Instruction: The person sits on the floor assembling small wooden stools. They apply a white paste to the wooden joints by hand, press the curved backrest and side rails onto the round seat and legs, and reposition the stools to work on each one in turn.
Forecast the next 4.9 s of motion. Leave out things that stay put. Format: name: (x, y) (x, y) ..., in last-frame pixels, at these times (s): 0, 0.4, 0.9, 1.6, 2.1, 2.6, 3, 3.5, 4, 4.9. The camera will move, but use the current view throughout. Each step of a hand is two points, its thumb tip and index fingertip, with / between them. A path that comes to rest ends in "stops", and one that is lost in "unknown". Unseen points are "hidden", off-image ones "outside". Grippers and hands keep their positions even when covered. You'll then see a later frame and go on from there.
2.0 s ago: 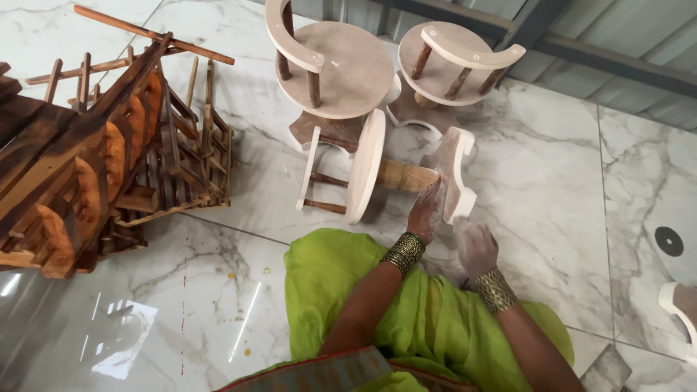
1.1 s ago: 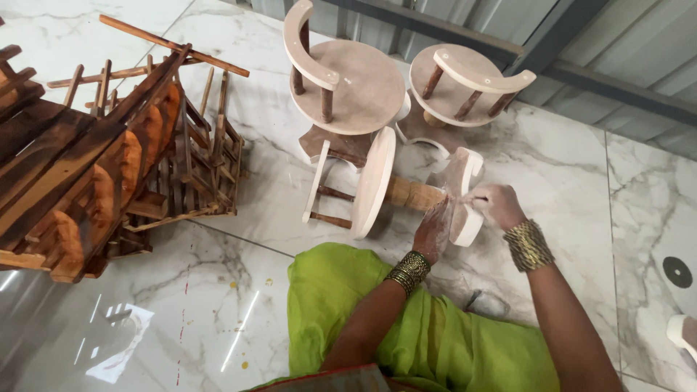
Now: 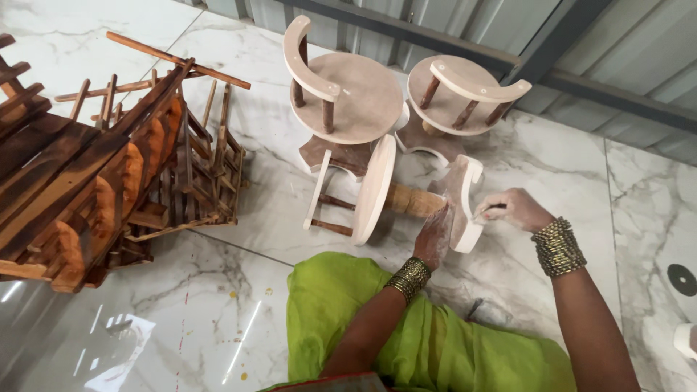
small round wooden stool with curved backrest: (391, 196) (390, 196) (391, 196) (392, 195) (405, 199) (403, 191) (400, 201) (404, 190) (398, 198) (400, 196)
left hand: (446, 229)/(449, 205) (445, 228)/(452, 204) (447, 230)/(453, 204) (448, 230)/(450, 206) (408, 177)/(406, 149) (373, 150)/(366, 147) (397, 187)/(386, 164) (396, 189)/(385, 158) (386, 185)/(379, 152) (387, 183)/(381, 152)
right hand: (484, 217)/(479, 214) (475, 156)/(473, 154) (485, 218)/(480, 213) (469, 213)/(464, 211) (484, 168)/(488, 166) (483, 176)/(497, 176) (456, 183)/(478, 185) (465, 188)/(485, 193) (492, 225)/(494, 225) (487, 216)/(483, 206)

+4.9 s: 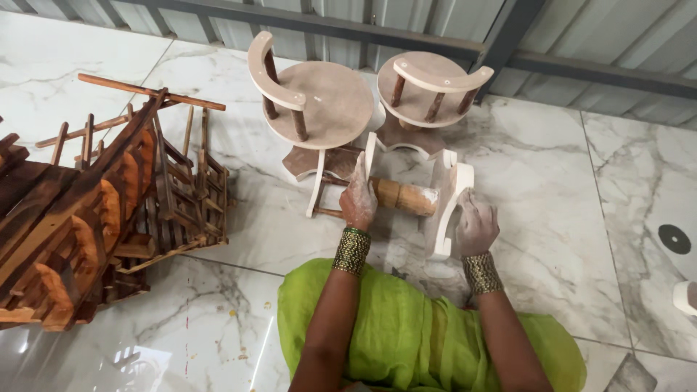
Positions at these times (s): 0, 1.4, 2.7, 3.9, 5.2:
right hand: (469, 201)/(464, 192) (478, 190)/(478, 185) (470, 229)/(472, 221) (469, 158)/(465, 153) (449, 254)/(441, 239)

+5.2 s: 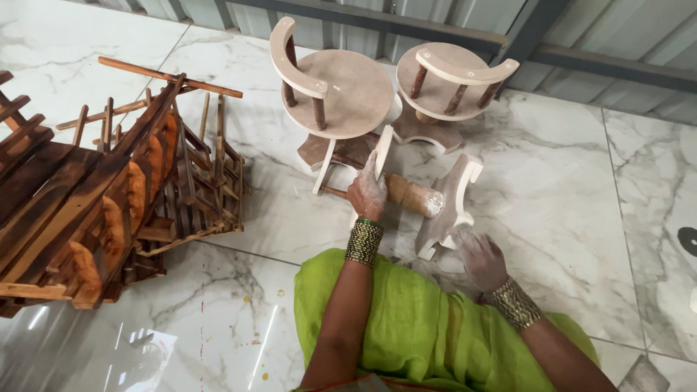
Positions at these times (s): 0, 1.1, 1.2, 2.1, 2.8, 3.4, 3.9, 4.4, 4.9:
left hand: (383, 178)/(373, 150) (382, 177)/(374, 149) (383, 177)/(374, 149) (383, 176)/(374, 149) (383, 176)/(373, 155) (380, 176)/(367, 151) (376, 176)/(367, 151) (382, 174)/(375, 142) (463, 222)/(459, 175)
right hand: (463, 251)/(456, 235) (488, 174)/(487, 170) (485, 162)/(481, 157) (479, 156)/(477, 152) (493, 154)/(487, 148) (491, 155)/(485, 151) (484, 154)/(482, 153) (476, 208)/(469, 192) (464, 227)/(462, 211)

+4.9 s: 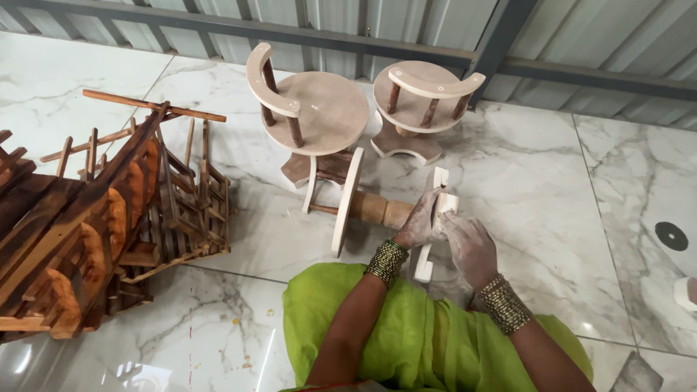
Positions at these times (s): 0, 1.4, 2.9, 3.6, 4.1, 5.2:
right hand: (447, 235)/(444, 219) (442, 211)/(444, 210) (447, 206)/(448, 208) (447, 190)/(450, 191) (458, 187)/(461, 186) (444, 184)/(448, 181)

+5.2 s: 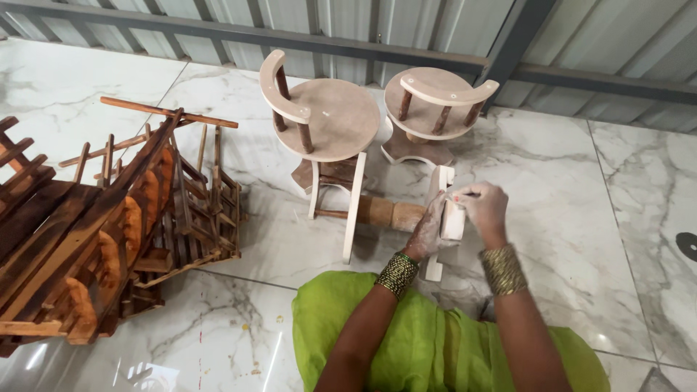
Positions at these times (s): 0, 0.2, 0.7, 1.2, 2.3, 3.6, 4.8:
small round wooden stool with curved backrest: (374, 210) (373, 211) (373, 210) (373, 211) (430, 219) (556, 223) (551, 196)
left hand: (461, 244)/(445, 190) (459, 247)/(442, 193) (455, 249)/(438, 197) (313, 186)/(305, 184) (357, 198)/(328, 196) (505, 195)/(504, 198) (396, 215)/(403, 213)
right hand: (456, 192)/(460, 189) (451, 194)/(449, 190) (457, 166)/(460, 166) (474, 211)/(472, 207) (515, 198)/(520, 194) (557, 254)/(551, 256) (508, 211)/(526, 203)

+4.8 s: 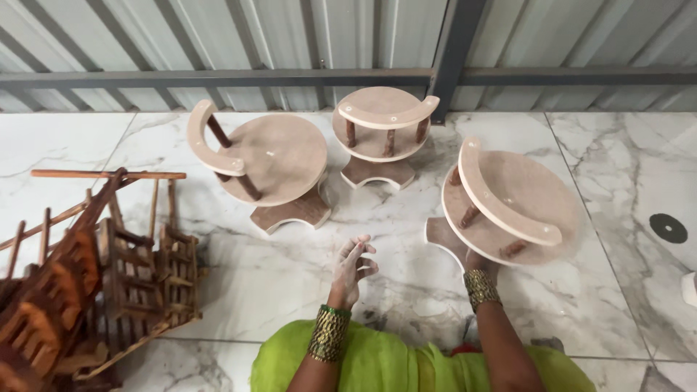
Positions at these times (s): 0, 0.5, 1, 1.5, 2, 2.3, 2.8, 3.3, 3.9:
small round wooden stool with curved backrest: (506, 210) (499, 149) stops
small round wooden stool with curved backrest: hidden hidden outside outside outside (611, 274) (450, 241) (444, 226) (442, 229)
left hand: (361, 245)/(368, 240) (358, 246)/(366, 243) (336, 245)/(341, 241) (332, 244)/(336, 240) (357, 240)/(362, 235) (367, 233)/(372, 229) (353, 230)/(357, 222) (369, 231)/(372, 226) (403, 243)/(401, 234)
right hand: (476, 222)/(492, 211) (469, 160)/(491, 150) (576, 226)/(598, 226) outside (688, 287)/(664, 288) (559, 268)/(540, 272) (448, 273)/(442, 280) (516, 238)/(519, 219) (478, 245)/(490, 224)

